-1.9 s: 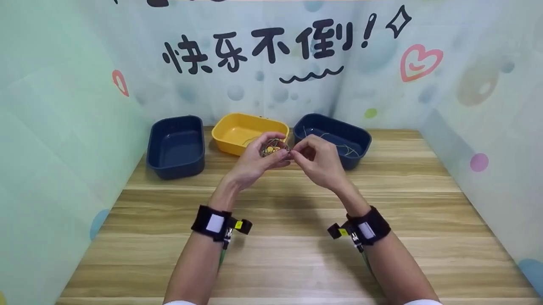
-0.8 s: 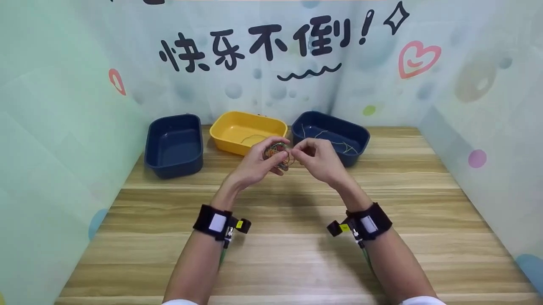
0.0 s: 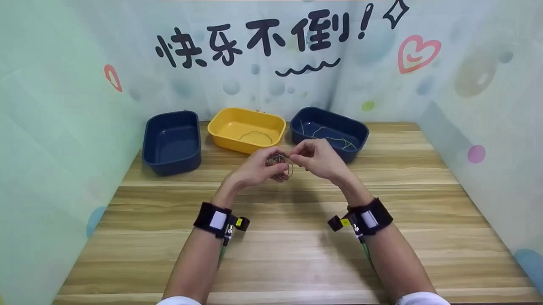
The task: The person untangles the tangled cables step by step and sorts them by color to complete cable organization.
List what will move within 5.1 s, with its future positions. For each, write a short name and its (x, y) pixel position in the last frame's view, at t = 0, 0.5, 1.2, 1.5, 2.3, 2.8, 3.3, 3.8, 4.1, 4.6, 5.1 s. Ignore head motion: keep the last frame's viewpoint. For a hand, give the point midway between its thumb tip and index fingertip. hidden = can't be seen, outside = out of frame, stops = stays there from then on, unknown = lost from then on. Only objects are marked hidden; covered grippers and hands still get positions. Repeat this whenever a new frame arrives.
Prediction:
tangled cable bundle: (279, 163) (277, 158) (271, 151) (268, 148) (252, 142) (246, 138) (238, 136) (235, 136) (229, 133) (223, 131) (229, 132)
green cable: hidden hidden (290, 144) (292, 142) (298, 139) (301, 139) (306, 131) (302, 128) (311, 114) (268, 115) hidden
left hand: (287, 157) (285, 150) (281, 144) (277, 140) (263, 132) (256, 126) (247, 122) (243, 119) (237, 117) (230, 114) (237, 116)
right hand: (289, 152) (289, 156) (296, 138) (301, 137) (312, 138) (314, 141) (318, 130) (312, 130) (320, 120) (281, 118) (264, 126)

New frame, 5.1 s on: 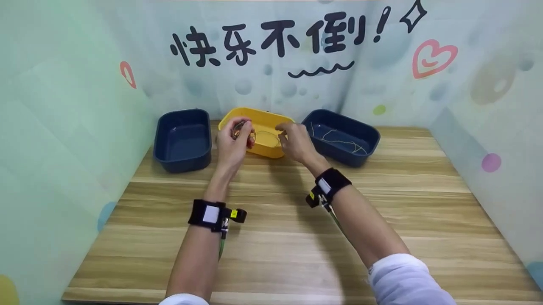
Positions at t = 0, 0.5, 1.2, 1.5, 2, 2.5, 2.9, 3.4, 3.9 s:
tangled cable bundle: (242, 132) (268, 143) (283, 155) (279, 149) (278, 149) (281, 152) (276, 153) (263, 143) (252, 142)
left hand: (250, 116) (270, 122) (287, 132) (290, 137) (287, 137) (290, 141) (289, 145) (274, 135) (263, 133)
right hand: (276, 127) (285, 137) (289, 139) (290, 139) (297, 136) (302, 129) (304, 125) (304, 144) (313, 141)

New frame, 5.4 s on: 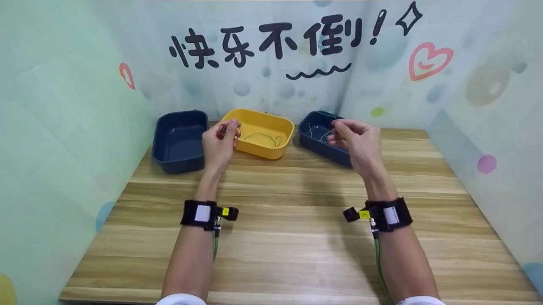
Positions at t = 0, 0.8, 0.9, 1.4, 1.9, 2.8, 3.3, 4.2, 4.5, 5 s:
tangled cable bundle: (226, 132) (238, 138) (240, 139) (251, 143) (271, 148) (275, 151) (273, 149) (268, 148) (259, 146) (246, 140)
green cable: (329, 117) (264, 136) (263, 137) hidden hidden hidden hidden hidden hidden hidden
green cable: hidden hidden hidden hidden hidden hidden (289, 141) (291, 138) (292, 143) (302, 138)
left hand: (237, 118) (238, 117) (242, 119) (249, 118) (268, 124) (275, 130) (280, 133) (280, 137) (271, 135) (256, 126)
right hand: (333, 118) (275, 124) (280, 127) (288, 135) (285, 143) (285, 146) (293, 138) (296, 135) (299, 141) (317, 142)

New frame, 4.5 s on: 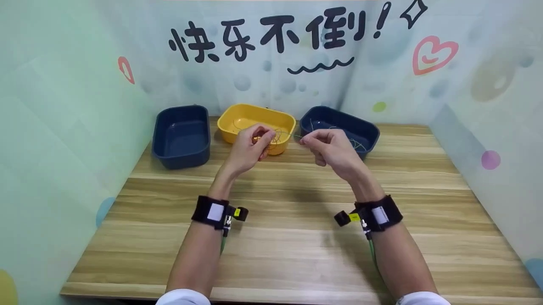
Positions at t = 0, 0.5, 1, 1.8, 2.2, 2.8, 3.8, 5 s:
tangled cable bundle: (260, 141) (247, 136) (240, 133) (238, 131) (237, 130) (232, 129) (251, 140) (284, 153)
green cable: (294, 139) (304, 133) (308, 134) (319, 120) (330, 113) (318, 112) (271, 133) hidden
left hand: (273, 130) (257, 121) (246, 114) (245, 114) (244, 113) (234, 109) (249, 115) (282, 120)
right hand: (301, 136) (319, 137) (323, 134) (334, 117) (341, 113) (318, 112) (281, 121) (280, 145)

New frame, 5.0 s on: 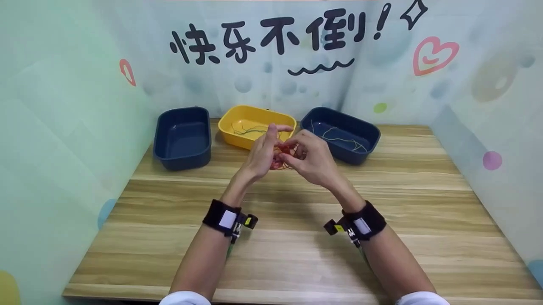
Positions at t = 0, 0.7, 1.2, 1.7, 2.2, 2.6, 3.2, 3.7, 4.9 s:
tangled cable bundle: (284, 154) (297, 149) (311, 139) (324, 131) (337, 124) (342, 122) (342, 124) (353, 122) (342, 125)
red cable: hidden hidden (286, 133) (283, 135) (284, 137) (286, 138) (279, 131) (253, 122) (175, 128)
left hand: (282, 122) (289, 137) (277, 130) (264, 125) (264, 136) (264, 138) (251, 127) (238, 119) (169, 124)
right hand: (280, 146) (300, 135) (309, 130) (323, 122) (337, 113) (342, 111) (339, 116) (352, 111) (341, 116)

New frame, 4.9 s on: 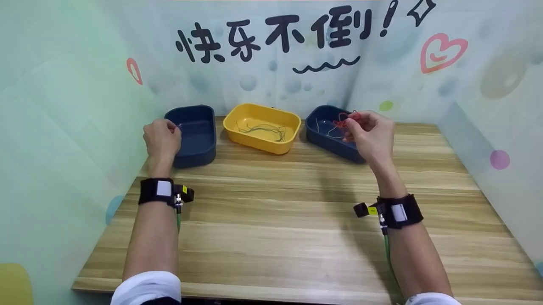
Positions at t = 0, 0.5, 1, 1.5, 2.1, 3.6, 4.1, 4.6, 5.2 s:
tangled cable bundle: (347, 124) (344, 126) (337, 124) (323, 131) (319, 133) (337, 129) (341, 125) (347, 124) (356, 123)
left hand: (175, 122) (182, 131) (239, 109) (310, 129) (302, 122) (310, 137) (283, 116) (272, 114) (270, 124)
right hand: (345, 115) (342, 116) (336, 115) (322, 121) (323, 122) (337, 116) (342, 112) (345, 113) (353, 114)

